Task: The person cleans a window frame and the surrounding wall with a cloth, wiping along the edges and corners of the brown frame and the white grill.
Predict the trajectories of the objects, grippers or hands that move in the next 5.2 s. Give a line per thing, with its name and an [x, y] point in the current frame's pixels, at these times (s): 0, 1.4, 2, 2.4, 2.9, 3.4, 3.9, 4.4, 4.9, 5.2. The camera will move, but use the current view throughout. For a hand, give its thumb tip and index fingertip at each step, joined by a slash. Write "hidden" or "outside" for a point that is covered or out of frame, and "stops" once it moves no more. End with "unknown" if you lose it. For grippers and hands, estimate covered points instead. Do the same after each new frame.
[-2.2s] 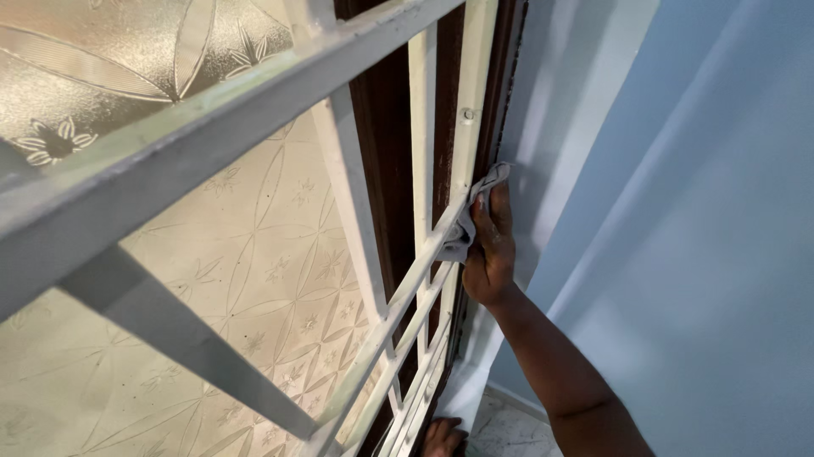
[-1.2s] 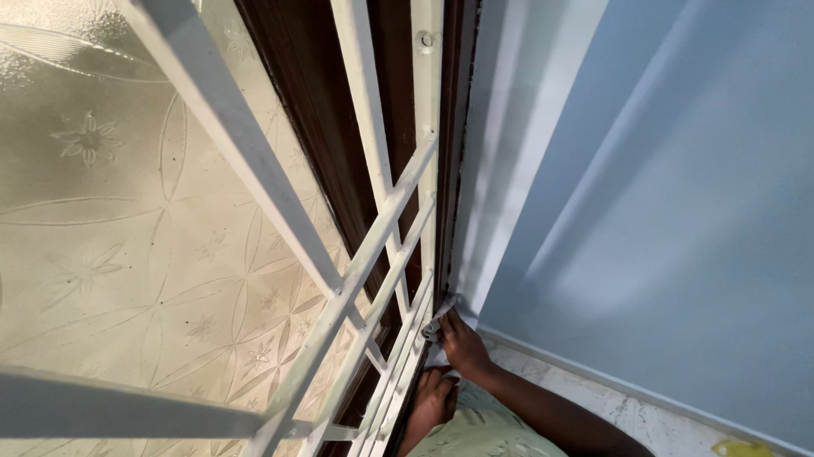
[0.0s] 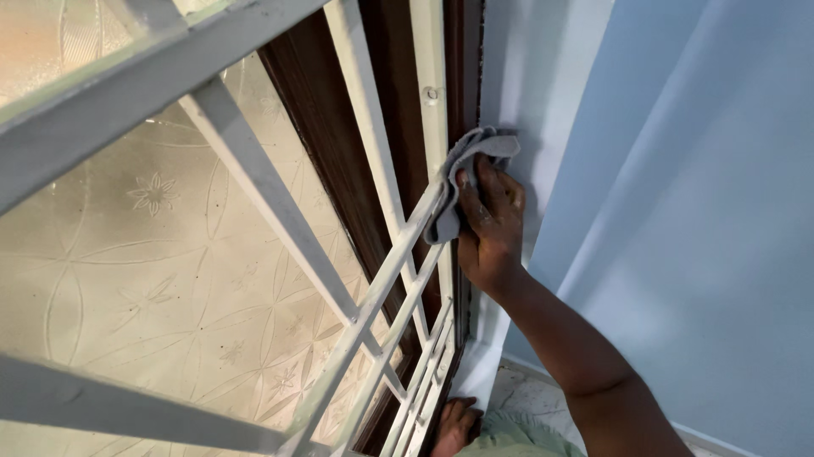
grey cleaning cloth: [460, 171] [471, 247] [473, 204] [417, 308] [466, 240] [414, 316] [485, 269] [473, 230] [473, 293] [455, 302]
left hand: [479, 426]/[480, 412] [478, 405]/[479, 394] [480, 409]/[480, 397] [478, 402]/[477, 391] [479, 405]/[479, 394] [480, 402]/[479, 391] [478, 399]/[476, 389] [475, 397]/[475, 386] [478, 402]/[477, 392] [481, 398]/[480, 387]
right hand: [459, 208]/[458, 177] [485, 256]/[481, 223] [485, 218]/[478, 192] [435, 324]/[420, 299] [472, 244]/[465, 230] [430, 339]/[429, 334] [499, 292]/[512, 271] [465, 248]/[461, 235] [493, 290]/[472, 278] [471, 312]/[452, 290]

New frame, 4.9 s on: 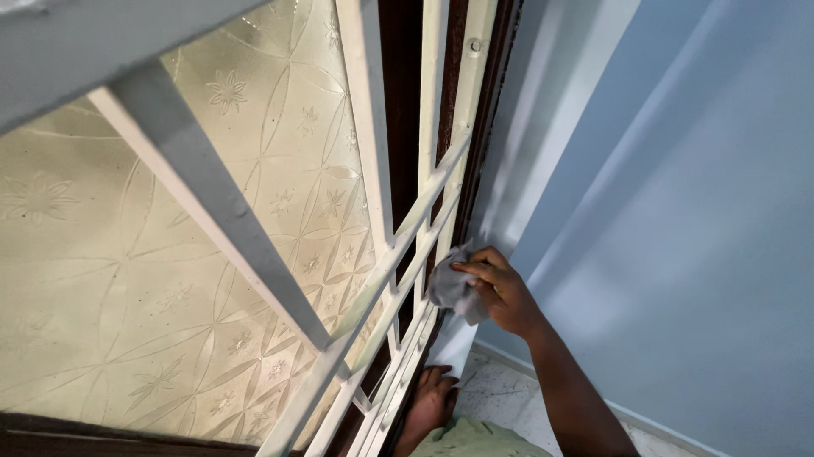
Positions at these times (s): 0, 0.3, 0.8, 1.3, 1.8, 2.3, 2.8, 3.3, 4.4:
grey cleaning cloth: [455, 283] [438, 291] [442, 284] [434, 282] [446, 310] [435, 314] [444, 308] [445, 313] [441, 336]
left hand: [454, 393]/[455, 382] [458, 389]/[458, 378] [460, 393]/[459, 382] [461, 391]/[458, 382] [463, 389]/[463, 378] [465, 386]/[463, 375] [463, 384]/[462, 373] [463, 383]/[462, 371] [468, 374]/[470, 366]
right hand: [475, 281]/[455, 268] [452, 302]/[436, 279] [458, 290]/[446, 266] [446, 287]/[438, 262] [465, 312]/[448, 287] [440, 324]/[433, 305] [453, 311]/[447, 294] [456, 306]/[446, 295] [452, 327]/[438, 316]

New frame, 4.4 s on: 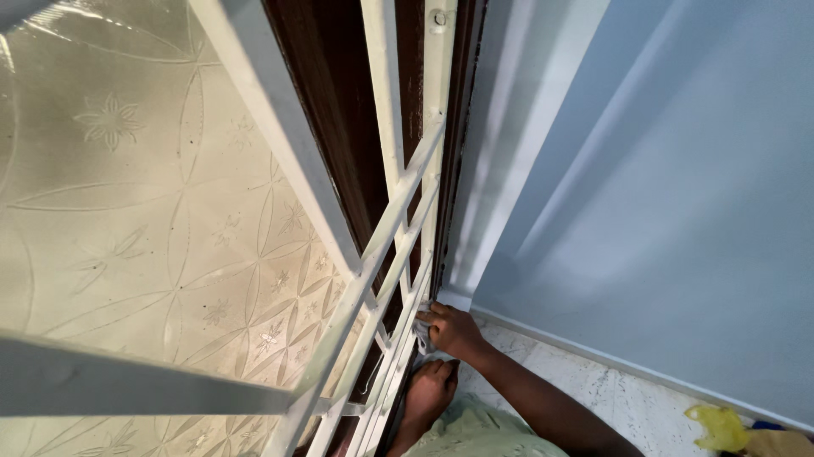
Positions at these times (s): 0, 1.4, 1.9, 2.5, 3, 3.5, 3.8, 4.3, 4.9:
grey cleaning cloth: [424, 336] [423, 274] [419, 298] [432, 285] [442, 328] [439, 362] [427, 383] [412, 382] [418, 385]
left hand: [453, 373]/[455, 365] outside/[446, 444] [445, 455]/[441, 440] [458, 398]/[440, 370] [453, 423]/[437, 394] outside/[427, 447] outside outside outside
right hand: [434, 326]/[418, 316] [428, 275]/[428, 242] [414, 291]/[420, 285] [434, 279]/[443, 285] [439, 325]/[444, 305] [435, 350]/[445, 351] [420, 378]/[423, 371] [413, 375]/[414, 360] [420, 377]/[441, 349]

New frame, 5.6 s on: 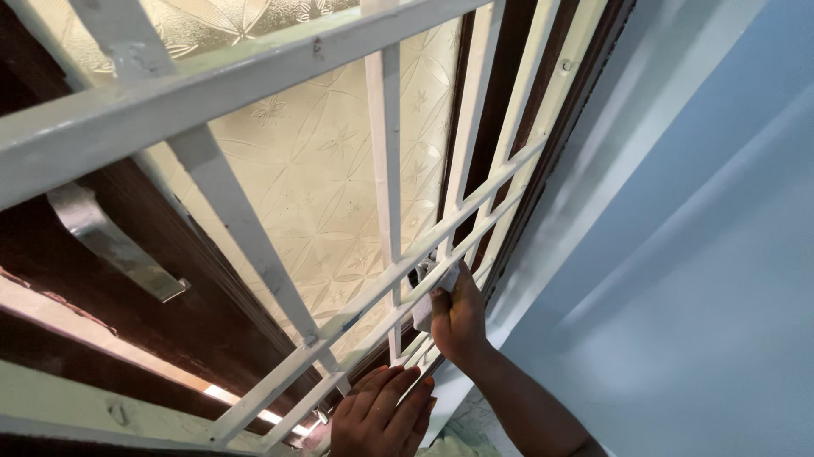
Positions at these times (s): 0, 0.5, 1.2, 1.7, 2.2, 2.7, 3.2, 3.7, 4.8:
grey cleaning cloth: [431, 289] [439, 313] [482, 325] [459, 288] [416, 290] [424, 318] [419, 329] [470, 284] [427, 358]
left hand: [431, 398]/[427, 381] [428, 401]/[422, 383] [426, 400]/[421, 379] [426, 406]/[421, 386] [419, 409]/[414, 389] [419, 403]/[414, 381] [421, 408]/[417, 389] stops
right hand: [437, 287]/[440, 257] [452, 321]/[443, 299] [506, 323]/[490, 313] [446, 290]/[470, 261] [418, 303]/[419, 280] [447, 333]/[434, 320] [425, 358]/[416, 337] [473, 307]/[467, 287] [437, 369]/[421, 355]

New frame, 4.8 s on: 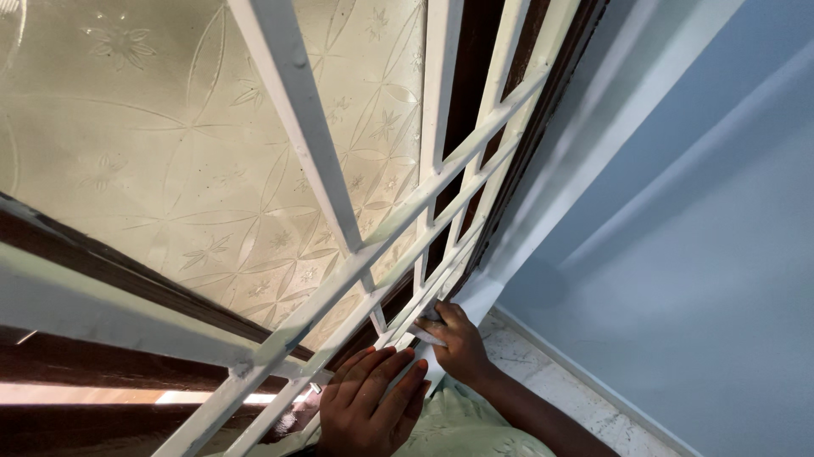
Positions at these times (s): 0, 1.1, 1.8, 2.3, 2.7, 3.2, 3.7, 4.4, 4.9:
grey cleaning cloth: [427, 324] [431, 313] [382, 307] [372, 312] [381, 323] [378, 340] [449, 263] [384, 348] [437, 307]
left hand: [425, 383]/[421, 360] [391, 379]/[382, 379] [393, 373]/[390, 367] [371, 405]/[376, 404] [389, 408]/[393, 414] [390, 411]/[387, 415] [377, 414]/[381, 412] [385, 414]/[384, 416] [389, 410]/[387, 410]
right hand: [437, 334]/[421, 320] [443, 332]/[443, 299] [402, 325]/[374, 303] [412, 340]/[369, 309] [405, 343]/[372, 324] [385, 379]/[372, 360] [454, 282]/[439, 256] [380, 370]/[380, 358] [436, 322]/[437, 293]

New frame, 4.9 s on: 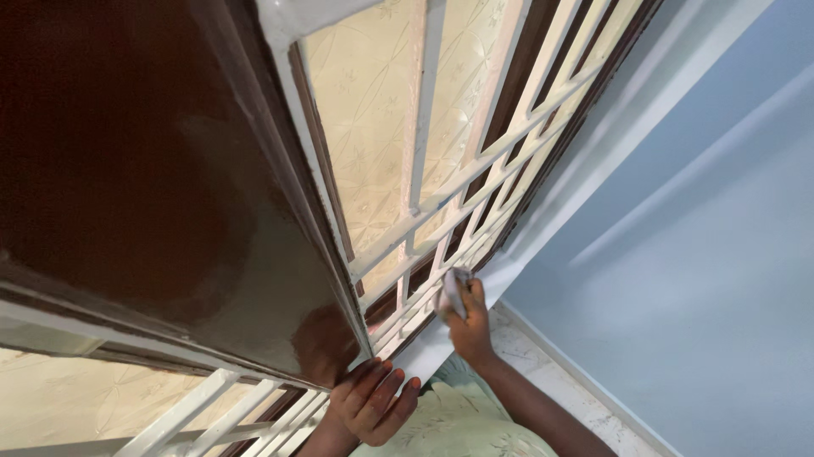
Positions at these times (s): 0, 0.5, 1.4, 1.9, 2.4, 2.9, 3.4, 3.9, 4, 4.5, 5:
grey cleaning cloth: [454, 291] [432, 315] [435, 320] [398, 315] [419, 333] [400, 342] [412, 361] [507, 288] [466, 271] [399, 340] [381, 372]
left hand: [413, 380]/[412, 380] [415, 379]/[411, 381] [417, 374]/[411, 376] [419, 375]/[415, 377] [425, 373]/[416, 379] [420, 375]/[412, 382] [395, 390]/[398, 383] [391, 390]/[387, 376] [398, 389]/[392, 372] [366, 394]/[364, 383] [356, 398]/[352, 389]
right hand: [453, 305]/[454, 278] [446, 334]/[432, 320] [455, 337]/[437, 321] [423, 337]/[403, 318] [434, 350]/[419, 335] [411, 349]/[397, 337] [427, 366]/[403, 350] [458, 323]/[452, 289] [429, 311]/[420, 281] [395, 347]/[374, 338] [400, 377]/[396, 370]

